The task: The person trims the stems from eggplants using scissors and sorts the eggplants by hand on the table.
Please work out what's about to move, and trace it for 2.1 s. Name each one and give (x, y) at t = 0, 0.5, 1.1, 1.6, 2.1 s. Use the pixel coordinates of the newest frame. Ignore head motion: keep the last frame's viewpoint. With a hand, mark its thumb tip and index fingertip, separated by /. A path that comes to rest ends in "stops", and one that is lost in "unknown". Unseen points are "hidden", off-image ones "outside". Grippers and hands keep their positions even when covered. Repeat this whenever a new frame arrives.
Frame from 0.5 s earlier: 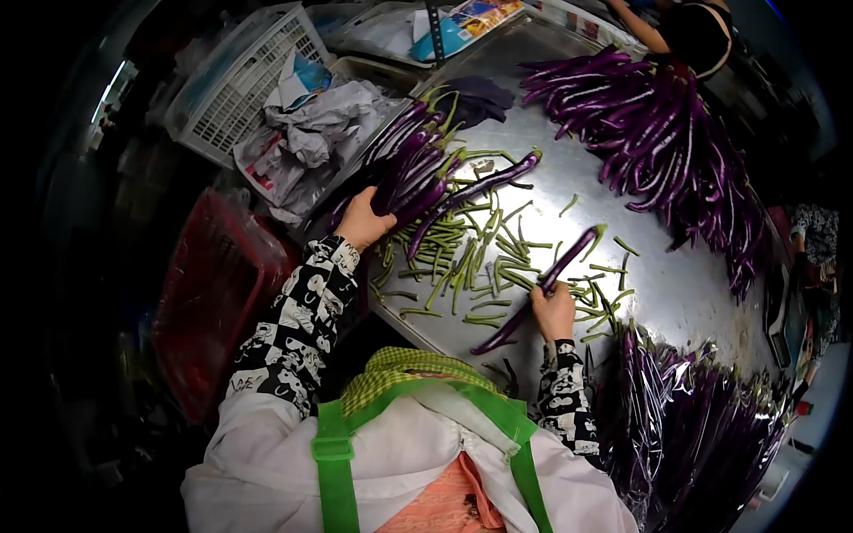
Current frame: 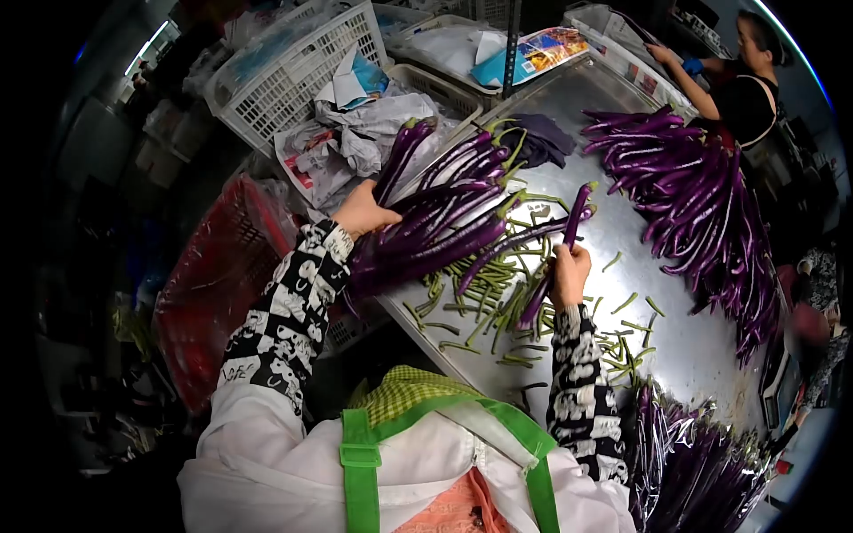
long purple eggplant: (560, 256) (527, 248) (459, 231) (461, 239) (466, 243)
purple eggplant with trimmed stem: (386, 184) (399, 181) (413, 178) (406, 179) (414, 170)
left hand: (398, 216)/(381, 189) (421, 189)/(414, 179) (430, 183)/(443, 188) (420, 169)/(424, 176) (423, 184)/(429, 179)
right hand: (557, 244)/(562, 244) (521, 227)/(524, 234) (452, 214)/(451, 216) (456, 215)/(453, 218) (466, 224)/(458, 226)

